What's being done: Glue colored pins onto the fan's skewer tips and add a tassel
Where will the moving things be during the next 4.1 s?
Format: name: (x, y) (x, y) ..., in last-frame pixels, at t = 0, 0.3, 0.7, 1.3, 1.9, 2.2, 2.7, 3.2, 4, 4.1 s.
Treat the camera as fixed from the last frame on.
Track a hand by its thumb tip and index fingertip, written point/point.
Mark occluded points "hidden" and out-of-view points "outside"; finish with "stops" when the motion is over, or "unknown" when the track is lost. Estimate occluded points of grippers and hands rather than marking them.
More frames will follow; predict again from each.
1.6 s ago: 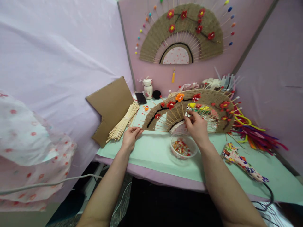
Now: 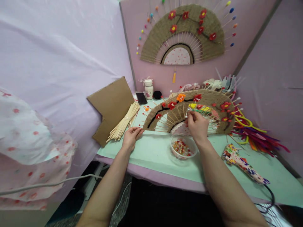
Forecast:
right hand: (188, 113)/(186, 114) (188, 114)/(186, 114) (188, 114)/(186, 114) (188, 114)/(186, 114) (190, 114)/(189, 110) (171, 122)/(170, 121) (142, 133)/(141, 131) (143, 138)/(139, 129) stops

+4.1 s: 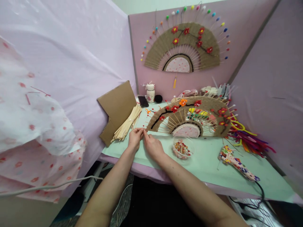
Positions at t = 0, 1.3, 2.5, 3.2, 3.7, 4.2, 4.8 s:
right hand: (146, 139)/(144, 129) (152, 132)/(154, 131) (151, 130)/(154, 129) stops

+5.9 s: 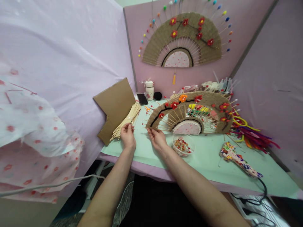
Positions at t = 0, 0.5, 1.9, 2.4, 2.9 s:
burlap fan with red and orange flowers: (189, 113) (188, 114) (183, 116) stops
left hand: (131, 124)/(129, 124) (128, 129)/(126, 127) (225, 194)/(204, 185) outside (182, 169)/(194, 177)
right hand: (150, 129)/(153, 127) (149, 130)/(152, 128) (212, 179)/(204, 181) unknown

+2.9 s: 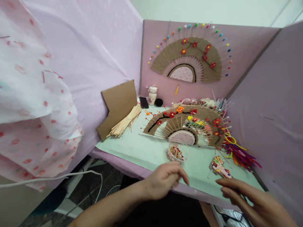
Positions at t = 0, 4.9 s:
left hand: (177, 172)/(187, 181) (140, 131)/(140, 125)

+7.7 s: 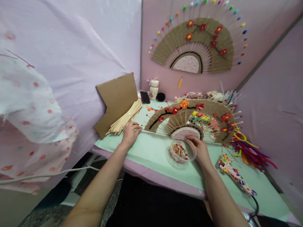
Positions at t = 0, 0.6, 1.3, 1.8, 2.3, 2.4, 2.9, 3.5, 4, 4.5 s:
left hand: (141, 128)/(142, 129) (141, 128)/(142, 129) (141, 128)/(142, 129) (141, 128)/(141, 130) (141, 128)/(142, 130) (141, 128)/(142, 130) (141, 128)/(142, 130) (139, 125)/(141, 122) (141, 125)/(141, 125) (140, 125)/(140, 122)
right hand: (186, 139)/(185, 139) (201, 146)/(199, 141) (152, 137)/(157, 132) stops

